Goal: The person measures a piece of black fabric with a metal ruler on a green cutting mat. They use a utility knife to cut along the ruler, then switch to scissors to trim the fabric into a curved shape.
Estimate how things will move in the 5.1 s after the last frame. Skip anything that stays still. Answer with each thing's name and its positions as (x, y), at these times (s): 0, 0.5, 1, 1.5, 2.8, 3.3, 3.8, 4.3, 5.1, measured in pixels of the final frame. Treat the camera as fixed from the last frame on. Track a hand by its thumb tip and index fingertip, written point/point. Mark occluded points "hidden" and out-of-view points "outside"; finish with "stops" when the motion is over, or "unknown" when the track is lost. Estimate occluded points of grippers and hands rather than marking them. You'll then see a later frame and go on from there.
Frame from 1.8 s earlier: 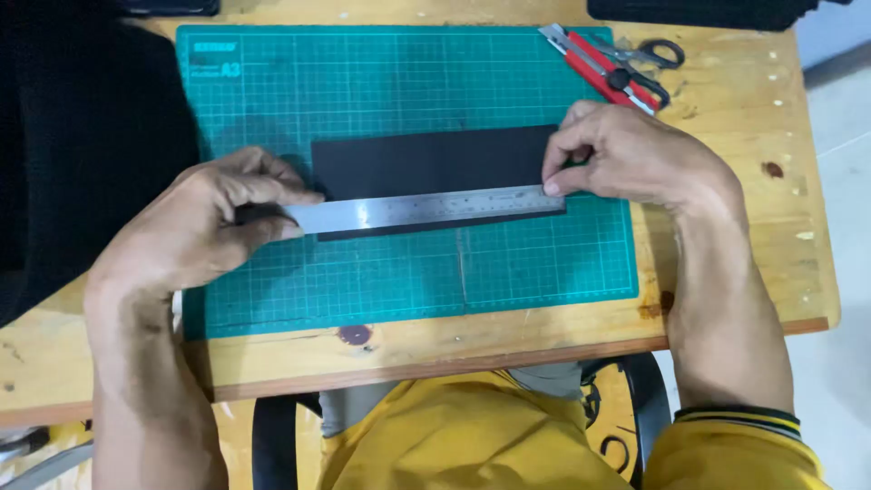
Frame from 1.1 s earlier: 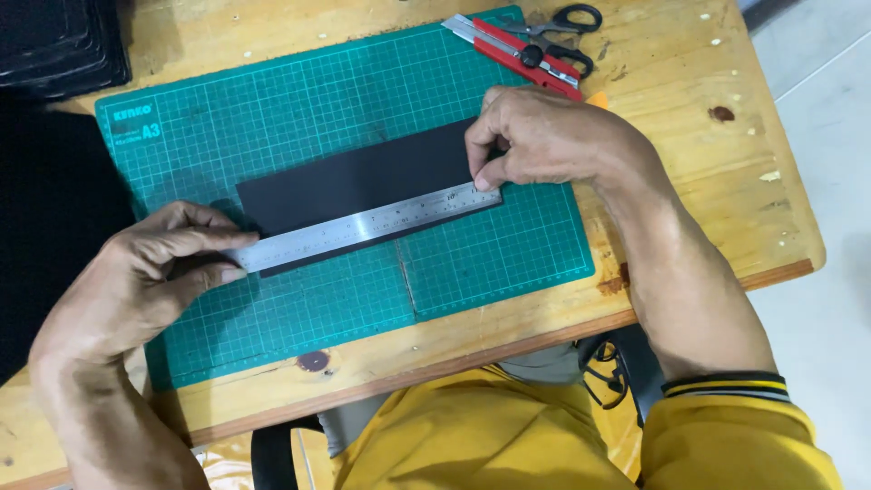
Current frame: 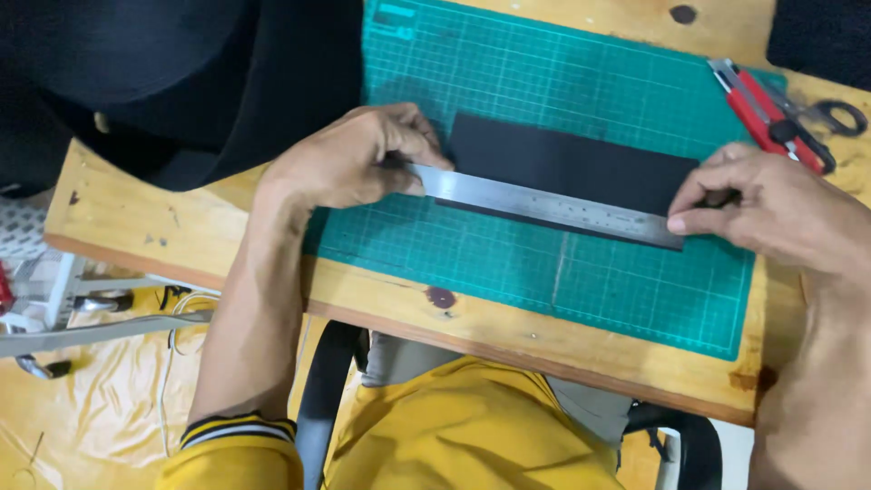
metal ruler: (536, 206) (532, 205) (531, 204) (531, 204) (539, 115) stops
left hand: (416, 193)/(451, 173) (415, 197)/(444, 174) (414, 195)/(445, 173) (414, 195)/(446, 171) (443, 88)/(413, 66) stops
right hand: (674, 227)/(669, 225) (674, 227)/(675, 215) (676, 226)/(676, 214) (676, 226)/(676, 217) (702, 135)/(700, 135) (705, 132)/(695, 126) (712, 127)/(702, 121) (711, 125)/(702, 123) (702, 129)/(698, 123)

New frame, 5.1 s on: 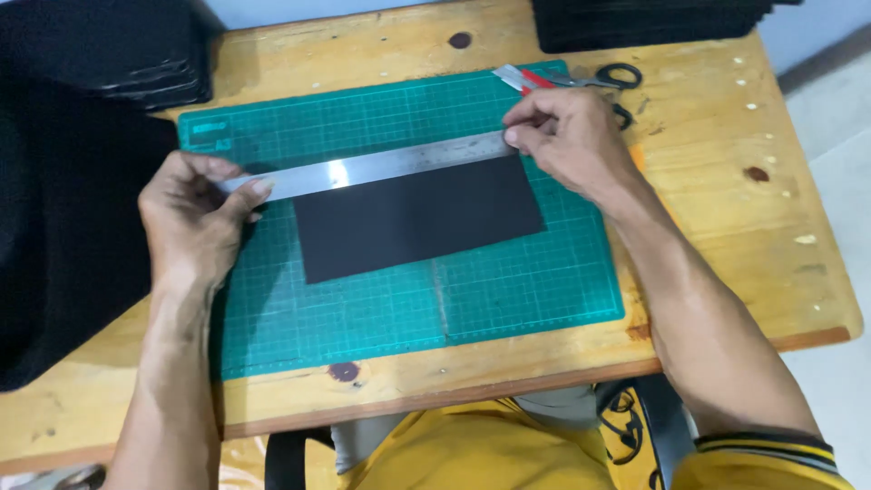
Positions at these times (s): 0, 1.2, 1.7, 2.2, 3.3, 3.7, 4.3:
metal ruler: (367, 167) (350, 178) (338, 170) (380, 119) (365, 143) stops
black rectangular fabric piece: (416, 216) (416, 216) (416, 216) (418, 214) (400, 210) (400, 220) (430, 120)
left hand: (266, 180)/(229, 175) (273, 183)/(237, 182) (241, 162)/(198, 157) (317, 226)/(230, 125) (286, 205)/(238, 128) (289, 201)/(251, 136) (304, 104)/(298, 95)
right hand: (508, 132)/(503, 128) (503, 143)/(509, 126) (518, 147)/(504, 124) (529, 117)/(529, 112) (465, 180)/(438, 129) (460, 211)/(441, 158) (544, 82)/(554, 84)

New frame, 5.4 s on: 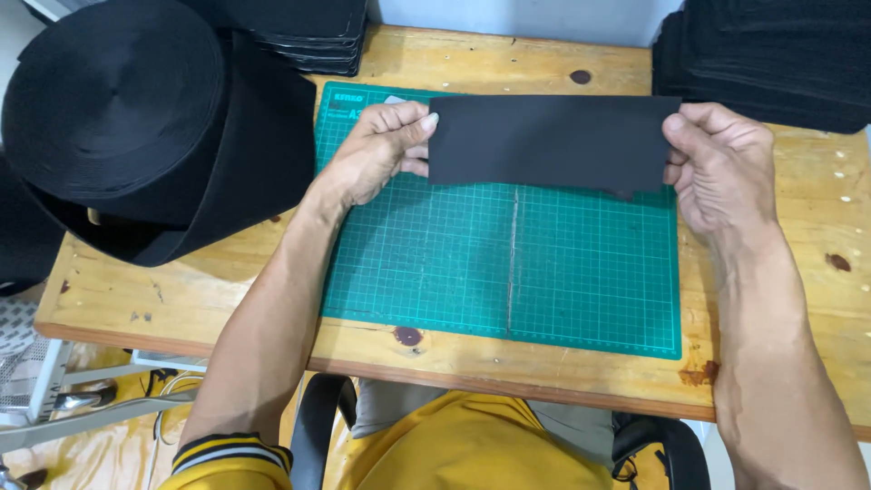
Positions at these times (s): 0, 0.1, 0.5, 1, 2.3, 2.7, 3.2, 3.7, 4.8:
metal ruler: (397, 101) (397, 101) (397, 101) (397, 101) (397, 101) (490, 150) (532, 144) (533, 163) (547, 173)
black rectangular fabric piece: (551, 142) (551, 142) (532, 215) (531, 249) (442, 231) (449, 229) (443, 222) (444, 228) (445, 229)
left hand: (438, 121)/(411, 139) (438, 120)/(421, 141) (457, 151)/(451, 167) (473, 134)/(489, 141) (444, 219)/(467, 196) (446, 213)/(481, 169) (493, 209)/(504, 186) (527, 250)/(535, 192) (543, 272)/(546, 179)
right hand: (665, 120)/(677, 117) (665, 120)/(676, 119) (607, 194)/(590, 181) (552, 197)/(570, 200) (572, 167)/(570, 155) (585, 202)/(587, 175) (592, 218)/(591, 228) (568, 224)/(571, 250) (572, 257)/(578, 241)

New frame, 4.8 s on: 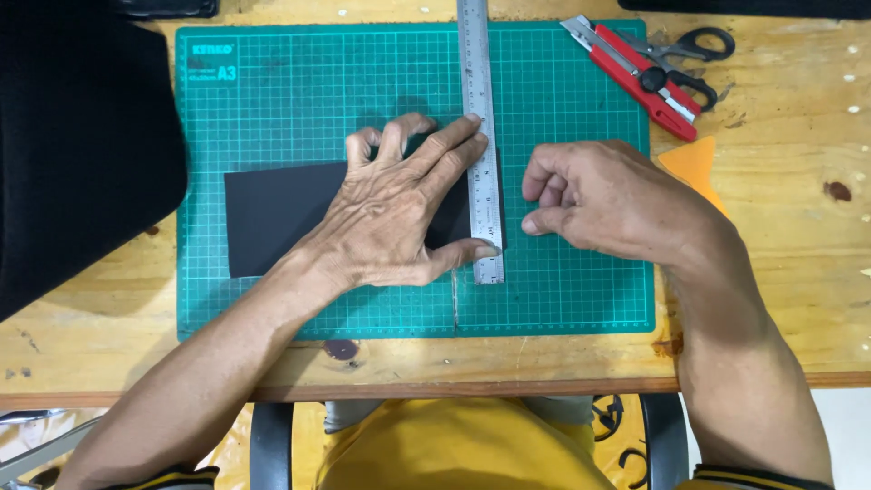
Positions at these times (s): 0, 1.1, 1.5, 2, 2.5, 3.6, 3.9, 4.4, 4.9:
metal ruler: (480, 131) (485, 97) (486, 101) (490, 101) (492, 109) (490, 119) (487, 120) (486, 121) (493, 115)
red utility knife: (634, 76) (634, 76) (617, 68) (635, 64) (628, 66) (605, 106) (604, 102) (603, 104) (592, 109)
left hand: (489, 257)/(481, 137) (494, 247)/(485, 130) (492, 250)/(484, 131) (495, 250)/(485, 129) (502, 261)/(492, 138) (494, 256)/(496, 147) (496, 259)/(493, 149) (493, 255)/(493, 146) (491, 255)/(502, 146)
right hand: (524, 232)/(530, 209) (615, 73)/(620, 74) (606, 89)/(628, 48) (628, 71)/(637, 58) (618, 68)/(623, 52) (559, 140)/(558, 93) stops

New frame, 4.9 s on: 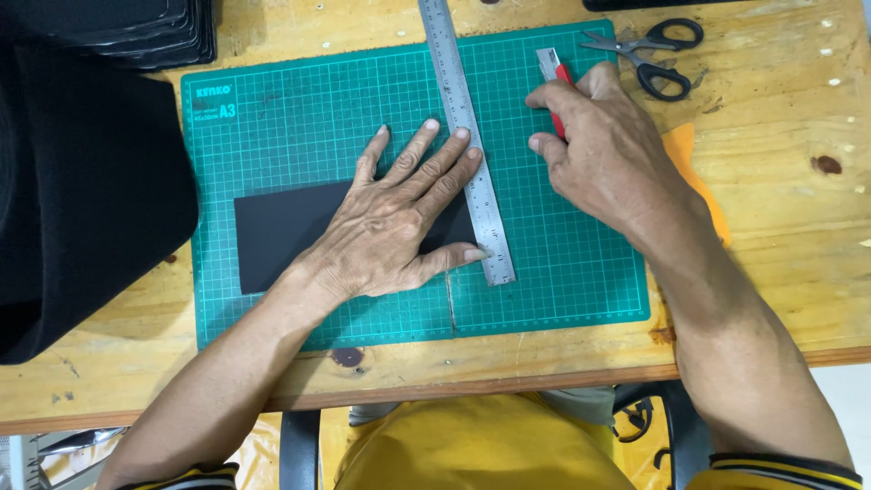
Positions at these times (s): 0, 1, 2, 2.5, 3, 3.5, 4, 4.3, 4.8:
left hand: (477, 256)/(479, 152) (475, 256)/(461, 149) (480, 251)/(470, 160) stops

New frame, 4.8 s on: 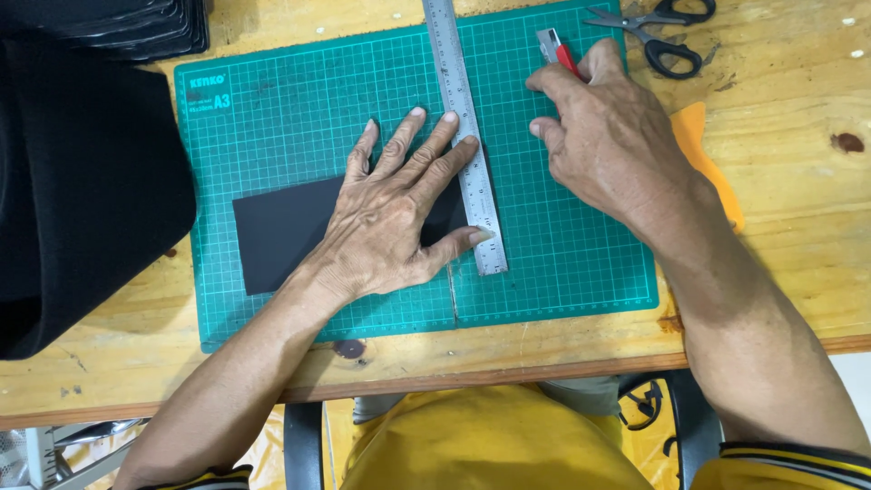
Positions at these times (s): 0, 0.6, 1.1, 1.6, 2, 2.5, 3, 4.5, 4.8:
red utility knife: (574, 82) (576, 84) (577, 82) (578, 83) (578, 82) (577, 112) (562, 217) hidden hidden
left hand: (483, 237)/(472, 141) (486, 236)/(475, 140) (486, 235)/(477, 139) (487, 235)/(476, 139) (487, 235)/(476, 140) (486, 234)/(479, 142) (490, 237)/(479, 146) (476, 229)/(482, 163) (476, 227)/(486, 153)
right hand: (536, 124)/(537, 85) (535, 125)/(539, 85) (535, 126)/(538, 83) (535, 126)/(537, 81) (535, 125)/(537, 83) (548, 124)/(565, 33) (534, 211)/(543, 154) (481, 217)/(497, 139) (478, 219)/(496, 144)

